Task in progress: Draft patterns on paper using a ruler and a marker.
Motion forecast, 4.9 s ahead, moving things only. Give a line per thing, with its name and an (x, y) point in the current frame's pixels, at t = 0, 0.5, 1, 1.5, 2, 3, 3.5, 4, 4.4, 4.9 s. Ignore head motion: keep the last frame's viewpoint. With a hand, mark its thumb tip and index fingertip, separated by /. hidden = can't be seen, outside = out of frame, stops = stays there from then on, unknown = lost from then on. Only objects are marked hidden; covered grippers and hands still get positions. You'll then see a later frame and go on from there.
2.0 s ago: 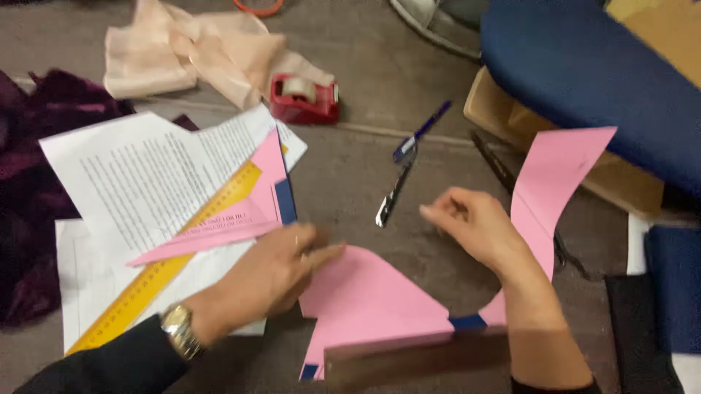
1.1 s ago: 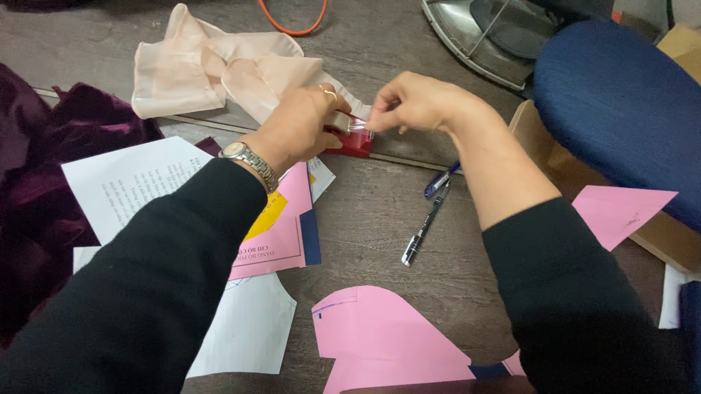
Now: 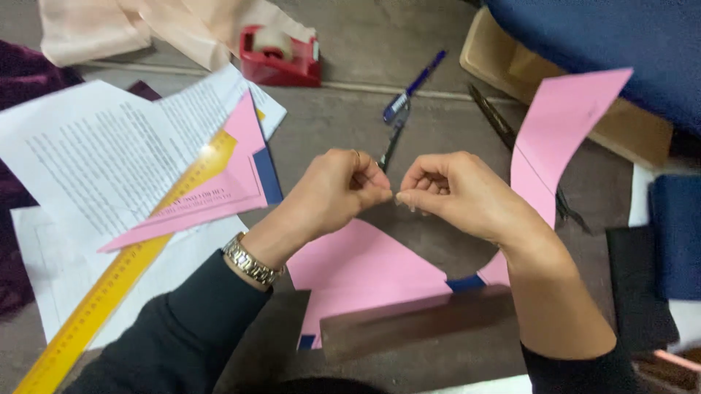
strip of clear tape: (395, 199) (461, 222) (439, 238) (439, 242) (427, 254) (420, 257) stops
left hand: (389, 198)/(384, 191) (414, 231)/(414, 227) (425, 237)/(425, 228) (427, 243)/(424, 238) (411, 256)/(413, 244) (404, 259)/(404, 248) stops
right hand: (403, 202)/(403, 200) (474, 224)/(473, 215) (448, 241)/(447, 235) (453, 247)/(452, 248) (445, 261)/(445, 260) (437, 262)/(437, 263) stops

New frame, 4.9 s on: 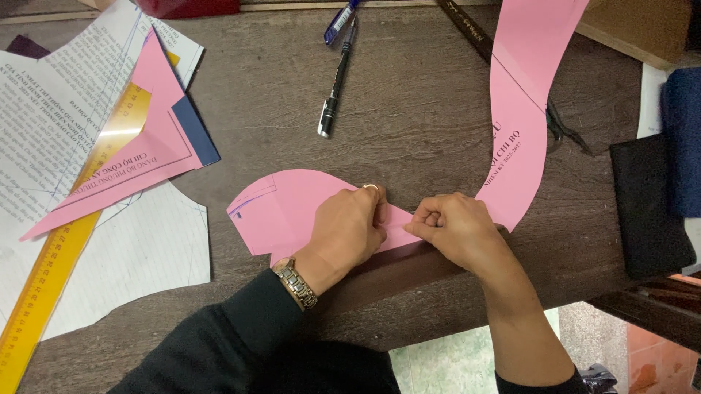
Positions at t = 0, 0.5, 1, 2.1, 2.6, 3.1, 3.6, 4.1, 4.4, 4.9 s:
curved pink paper pattern: (398, 231) (398, 231) (398, 231) (398, 231) (398, 231) (398, 231) (459, 248) (458, 253) (464, 256) (485, 270)
dark wooden block: (392, 274) (392, 274) (392, 274) (392, 274) (399, 269) (263, 179) (226, 63) (245, 58) (236, 73) (236, 73)
left hand: (377, 230)/(374, 220) (375, 232)/(381, 230) (352, 247)/(367, 238) (250, 256)/(262, 235) (381, 270)/(392, 238) (258, 227)/(235, 172) (239, 118)/(198, 74) (252, 103)/(219, 43) (356, 314)/(357, 241) (321, 307)/(305, 256)
right hand: (415, 228)/(416, 231) (405, 228)/(426, 233) (410, 230)/(432, 231) (432, 214)/(447, 218) (420, 196)/(438, 217) (532, 167)/(532, 164) (517, 161)/(522, 153) (533, 167)/(515, 158) (532, 177)/(525, 152) (579, 151)/(575, 134)

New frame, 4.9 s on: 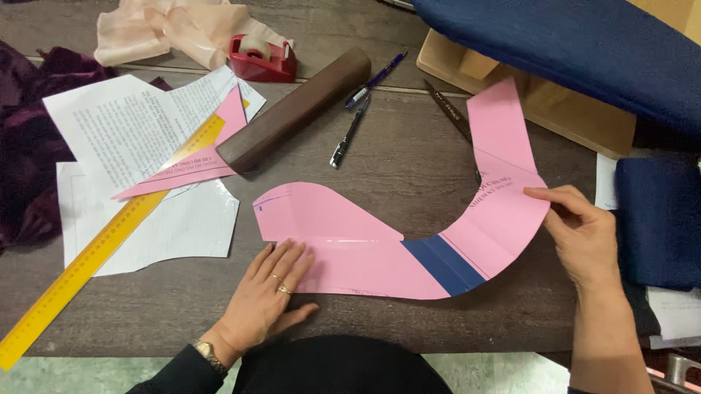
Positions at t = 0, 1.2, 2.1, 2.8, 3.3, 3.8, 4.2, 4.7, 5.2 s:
curved pink paper pattern: (440, 264) (482, 214) (409, 202) (392, 210) (394, 212) (416, 206) stops
white printed paper pattern: (137, 126) (137, 126) (137, 126) (137, 126) (109, 138) (133, 192) (287, 239) (275, 223) (276, 222)
black pen: (349, 132) (349, 132) (349, 132) (349, 132) (349, 132) (349, 132) (349, 132) (356, 148) (368, 141)
left hand: (316, 304)/(313, 254) (298, 247)/(307, 236) (305, 256)/(321, 221) (162, 155)/(124, 131) (46, 121)/(25, 124) (106, 235)/(101, 224) (237, 205)/(232, 196) (221, 186)/(215, 172) (219, 183)/(216, 172)
right hand: (535, 205)/(530, 192) (665, 193)/(669, 158) (459, 217)/(465, 186) (403, 210)/(400, 191) (417, 214)/(412, 202) (436, 209)/(429, 201) (415, 201)/(408, 192) (372, 144)/(365, 140) (387, 252)/(379, 237)

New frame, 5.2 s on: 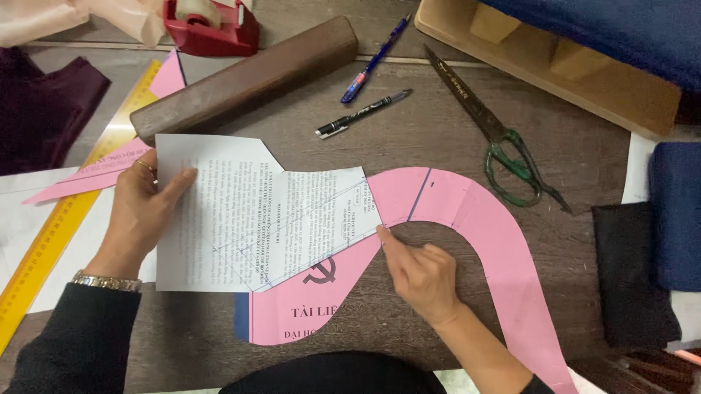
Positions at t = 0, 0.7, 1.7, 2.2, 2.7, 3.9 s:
white printed paper pattern: (261, 219) (262, 219) (263, 210) (265, 210) (266, 212) (256, 188)
left hand: (193, 171)/(189, 157) (193, 173)/(191, 162) (189, 162)/(191, 147) (187, 163)/(189, 148) (188, 163)/(193, 149) (371, 174)/(365, 176)

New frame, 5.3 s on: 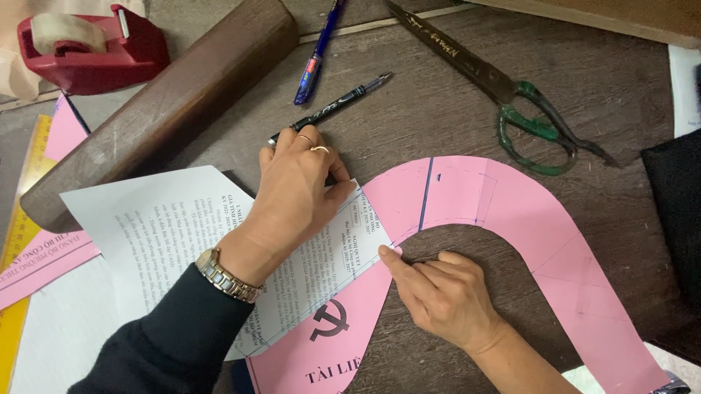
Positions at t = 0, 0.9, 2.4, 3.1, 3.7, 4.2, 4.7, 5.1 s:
white printed paper pattern: (208, 246) (206, 247) (205, 245) (207, 244) (207, 245) (213, 262) (221, 268) (223, 270)
left hand: (347, 182)/(341, 191) (345, 182)/(340, 193) (347, 184)/(340, 193) (347, 185)/(342, 192) (346, 184)/(342, 192) (357, 185)/(352, 196) (342, 251)/(372, 224) (370, 266)/(375, 225)
right hand: (402, 265)/(384, 248) (402, 266)/(385, 248) (404, 268)/(385, 249) (403, 268)/(385, 250) (402, 268)/(385, 249) (403, 269)/(386, 250) (406, 280)/(390, 261) (404, 290)/(391, 271)

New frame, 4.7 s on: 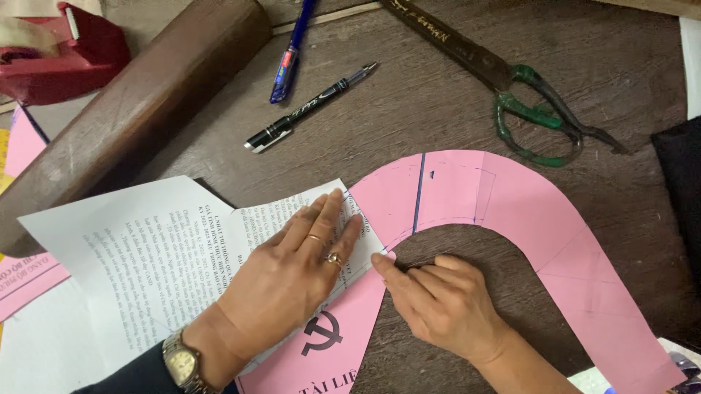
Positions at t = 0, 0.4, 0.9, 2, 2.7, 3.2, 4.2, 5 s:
white printed paper pattern: (197, 274) (199, 276) (205, 275) (213, 271) (205, 272) (197, 269) (214, 251) (219, 221)
black pen: (310, 107) (310, 107) (310, 107) (310, 107) (310, 107) (310, 107) (389, 283) (402, 269)
left hand: (326, 249)/(356, 220) (355, 264)/(359, 221) (349, 266)/(373, 229) (341, 285)/(385, 257) (331, 272)/(367, 239) (319, 267)/(356, 237) (328, 258)/(355, 238) (287, 315)/(346, 250)
right hand: (394, 277)/(376, 257) (391, 287)/(377, 268) (389, 288)/(379, 267) (403, 273)/(394, 258) (402, 272)/(392, 257) (363, 189)/(346, 183) (363, 274)/(362, 259) (376, 256)/(369, 253)

